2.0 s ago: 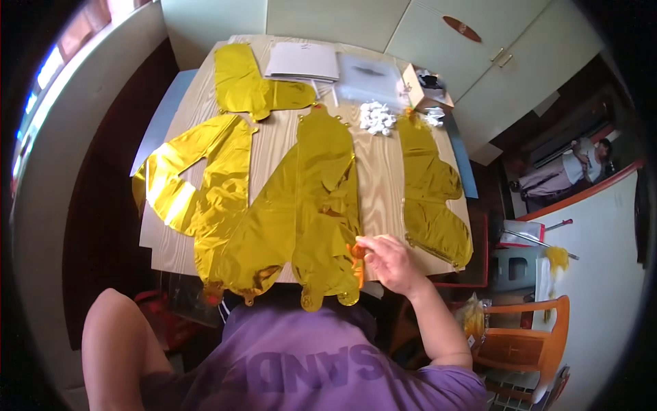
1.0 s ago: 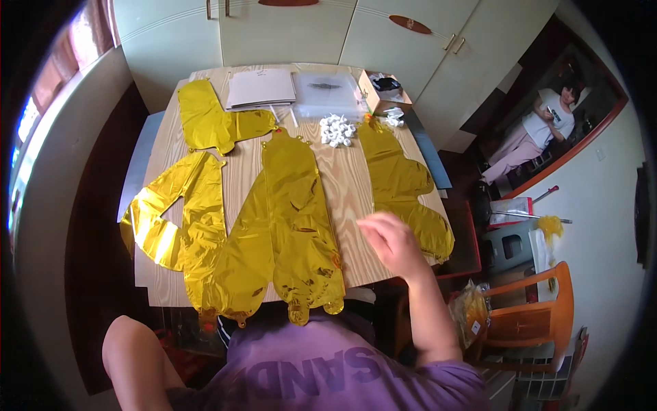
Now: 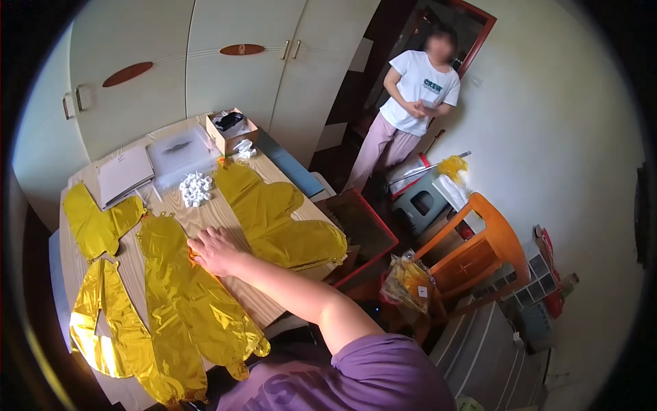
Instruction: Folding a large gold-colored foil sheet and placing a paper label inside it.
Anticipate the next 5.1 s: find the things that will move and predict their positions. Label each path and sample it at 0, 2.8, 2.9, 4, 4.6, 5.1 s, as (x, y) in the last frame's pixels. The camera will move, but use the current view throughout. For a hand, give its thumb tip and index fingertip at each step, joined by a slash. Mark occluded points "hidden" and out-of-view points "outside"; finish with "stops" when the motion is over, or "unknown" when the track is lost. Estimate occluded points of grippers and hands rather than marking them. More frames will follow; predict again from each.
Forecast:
right hand: (197, 259)/(191, 236) (308, 370)/(319, 379) (302, 365)/(313, 370) (230, 295)/(220, 279) (229, 298)/(217, 282) (227, 301)/(218, 284)

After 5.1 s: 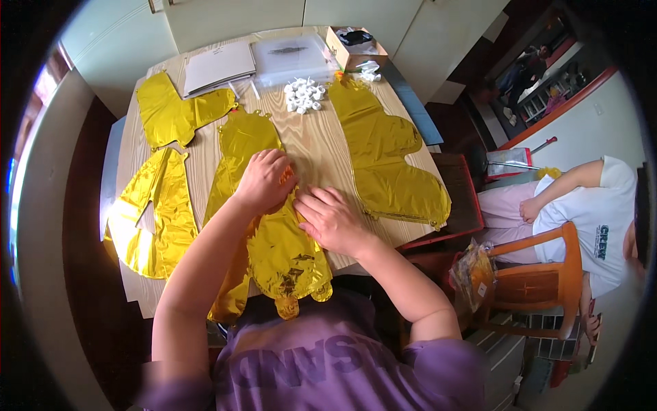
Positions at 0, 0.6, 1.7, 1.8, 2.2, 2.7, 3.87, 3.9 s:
left hand: (294, 178)/(290, 163) (295, 175)/(289, 162) (288, 169)/(286, 151) (283, 160)/(282, 144) (256, 148)/(257, 125) (221, 280)/(217, 266) (233, 354)/(242, 353) (234, 353)/(243, 351)
right hand: (301, 225)/(298, 204) (311, 239)/(305, 218) (323, 263)/(316, 249) (321, 262)/(315, 249) (317, 259)/(313, 247) (312, 245)/(312, 238) (321, 248)/(322, 243) (321, 249)/(322, 243)

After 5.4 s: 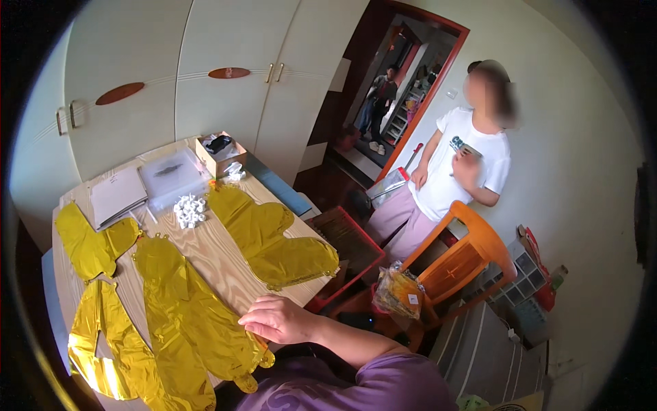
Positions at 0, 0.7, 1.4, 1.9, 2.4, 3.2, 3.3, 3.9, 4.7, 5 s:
large gold foil letter balloon: (188, 315) (188, 315) (187, 326) (197, 315) (201, 310) stops
left hand: outside outside (203, 408)/(212, 402) (229, 387)/(229, 377) (196, 346)/(184, 324) (203, 346)/(179, 317) stops
right hand: (248, 327)/(246, 322) (229, 306)/(221, 295) (221, 315)/(206, 299) (220, 315)/(206, 301) (216, 309)/(205, 301) (215, 307)/(206, 301) (215, 306)/(206, 299) (234, 374)/(217, 364) (242, 377)/(226, 366) (240, 375)/(225, 365)

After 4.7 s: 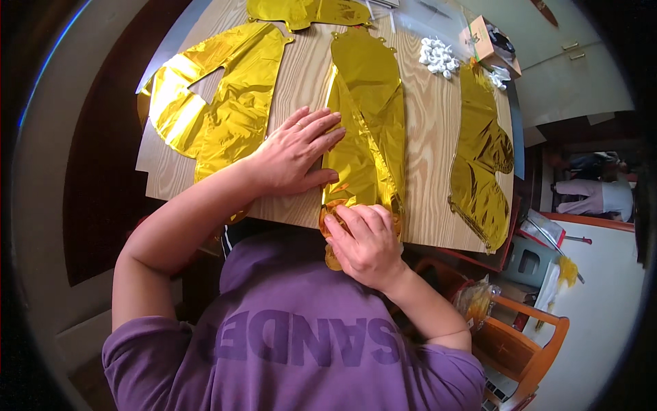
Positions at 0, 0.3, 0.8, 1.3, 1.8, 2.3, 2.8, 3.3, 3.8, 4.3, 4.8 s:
large gold foil letter balloon: (365, 139) (367, 138) (370, 138) (371, 135) (367, 135) (366, 136) (374, 141) (368, 144) (368, 134) (370, 130) (366, 102)
left hand: (330, 174)/(343, 128) (330, 177)/(344, 128) (329, 179)/(345, 128) (327, 180)/(342, 129) (330, 164)/(341, 117) (333, 79)/(321, 40) (345, 134)/(346, 97) (354, 152)/(348, 102) (358, 154)/(349, 100) (366, 170)/(359, 113) (370, 176)/(363, 120)
right hand: (332, 240)/(332, 217) (333, 238)/(333, 215) (325, 230)/(327, 210) (323, 221)/(327, 192) (323, 222)/(326, 193) (324, 222)/(325, 194) (320, 222)/(324, 195) (376, 186)/(399, 146) (373, 188)/(396, 148) (416, 59)/(415, 51) (347, 0)/outside

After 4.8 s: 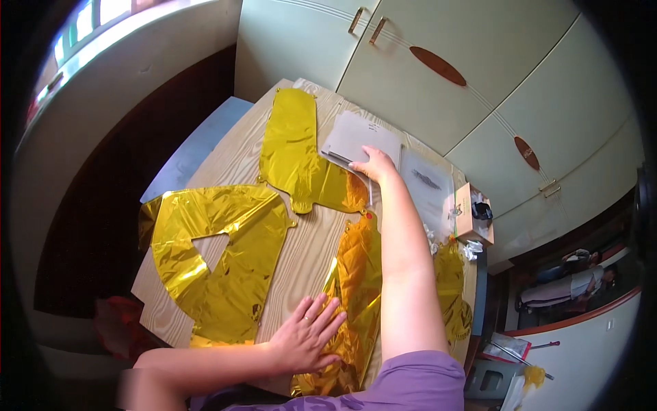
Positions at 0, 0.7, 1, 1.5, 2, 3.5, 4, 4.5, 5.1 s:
large gold foil letter balloon: (351, 298) (351, 298) (351, 298) (351, 298) (351, 298) (351, 298) (351, 298) (338, 343) (338, 353)
FALL paper label card: (362, 142) (365, 138) (369, 143) (366, 144) (365, 144) (378, 150) (397, 164) (402, 317) (343, 352)
left hand: (339, 357)/(342, 311) (334, 357)/(336, 312) (328, 352)/(333, 308) (327, 352)/(330, 307) (325, 351)/(330, 306) (325, 350)/(330, 305) (327, 348)/(333, 304) (327, 357)/(334, 315) (300, 357)/(318, 336)
right hand: (351, 163)/(366, 143) (356, 159)/(355, 161) (351, 158)/(350, 160) (345, 158)/(344, 161) (343, 161)/(342, 164) (370, 151)/(370, 152) (413, 180)/(416, 180) (418, 344)/(415, 341) (364, 388)/(354, 382)

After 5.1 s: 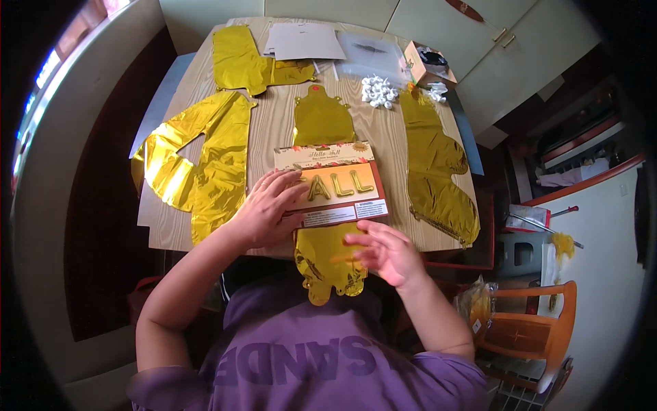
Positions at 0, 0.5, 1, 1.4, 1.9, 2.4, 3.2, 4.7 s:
large gold foil letter balloon: (327, 190) (327, 192) (331, 214) (329, 211) (331, 212) (331, 213) (329, 202) (333, 180)
FALL paper label card: (330, 184) (333, 184) (335, 202) (333, 204) (332, 205) (331, 206) (331, 197) (335, 188)
left hand: (297, 214)/(304, 183) (291, 214)/(305, 193) (291, 257)/(309, 232) (292, 253)/(304, 235) (294, 255)/(305, 239) (294, 254)/(302, 242) (297, 267)/(316, 232) (323, 256)/(332, 228)
right hand: (373, 231)/(362, 229) (360, 260)/(354, 247) (362, 278)/(358, 268) (368, 255)/(365, 241) (369, 252)/(365, 239) (366, 252)/(367, 241) (359, 241)/(373, 214) (367, 217)/(359, 218)

